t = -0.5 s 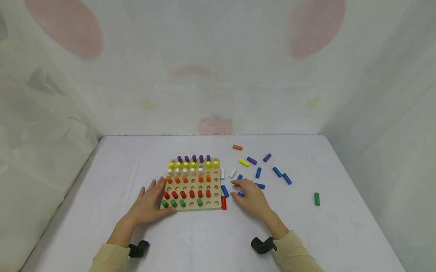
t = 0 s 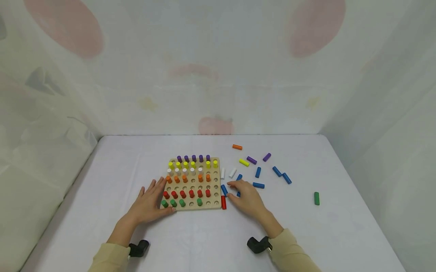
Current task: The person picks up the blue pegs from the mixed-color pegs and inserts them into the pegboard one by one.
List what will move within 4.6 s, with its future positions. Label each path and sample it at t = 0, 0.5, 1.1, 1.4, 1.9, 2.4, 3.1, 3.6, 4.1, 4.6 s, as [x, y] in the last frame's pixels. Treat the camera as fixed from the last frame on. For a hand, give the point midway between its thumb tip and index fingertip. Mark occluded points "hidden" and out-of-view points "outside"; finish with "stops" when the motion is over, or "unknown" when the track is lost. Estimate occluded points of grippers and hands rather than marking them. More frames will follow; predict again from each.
blue peg: [224, 190] [224, 190] [225, 188] [225, 188] [226, 187] [227, 187] [227, 183] [226, 181] [221, 177] [212, 172]
right hand: [222, 191] [220, 190] [221, 190] [221, 189] [220, 187] [220, 187] [222, 184] [220, 182] [215, 179] [205, 172]

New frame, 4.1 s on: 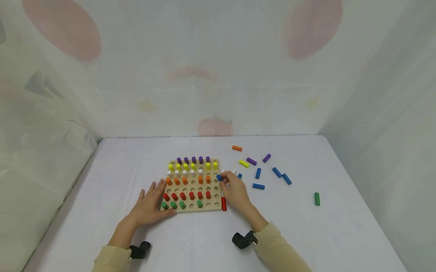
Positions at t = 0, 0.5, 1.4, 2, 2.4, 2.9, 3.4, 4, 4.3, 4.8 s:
blue peg: [221, 178] [212, 173] [191, 176] [180, 179] [175, 182] [170, 184] [168, 185] stops
right hand: [215, 180] [205, 174] [183, 178] [172, 181] [167, 182] [163, 185] [161, 187] stops

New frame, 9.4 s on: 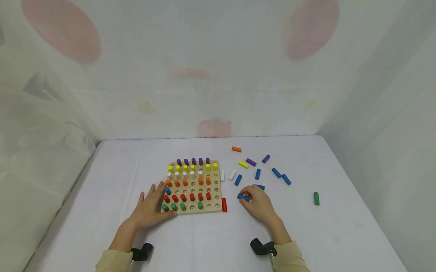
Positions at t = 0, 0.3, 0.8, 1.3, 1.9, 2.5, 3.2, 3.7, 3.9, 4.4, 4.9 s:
blue peg: [243, 197] [243, 197] [241, 197] [233, 192] [216, 186] [202, 183] [190, 181] [182, 182] [180, 183] [178, 186] [177, 188]
right hand: [236, 199] [236, 199] [234, 199] [226, 193] [210, 188] [194, 184] [182, 183] [174, 184] [172, 185] [170, 188] [169, 189]

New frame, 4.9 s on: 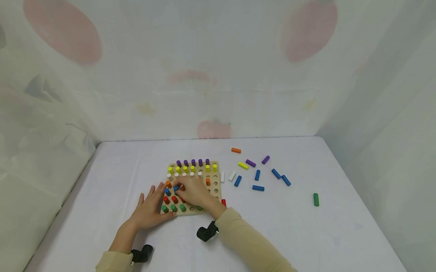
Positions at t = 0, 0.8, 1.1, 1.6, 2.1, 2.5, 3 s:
right hand: [169, 190] [169, 191] [169, 191] [168, 191] [168, 190] [171, 183] [191, 172]

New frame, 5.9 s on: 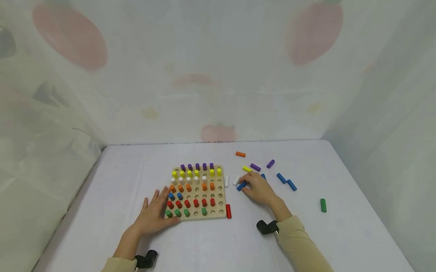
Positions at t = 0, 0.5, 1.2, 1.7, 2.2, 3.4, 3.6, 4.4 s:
blue peg: [242, 186] [241, 186] [242, 186] [239, 184] [233, 181] [209, 185] [206, 185] [194, 188]
right hand: [236, 187] [235, 188] [235, 188] [233, 186] [227, 183] [201, 187] [198, 187] [186, 190]

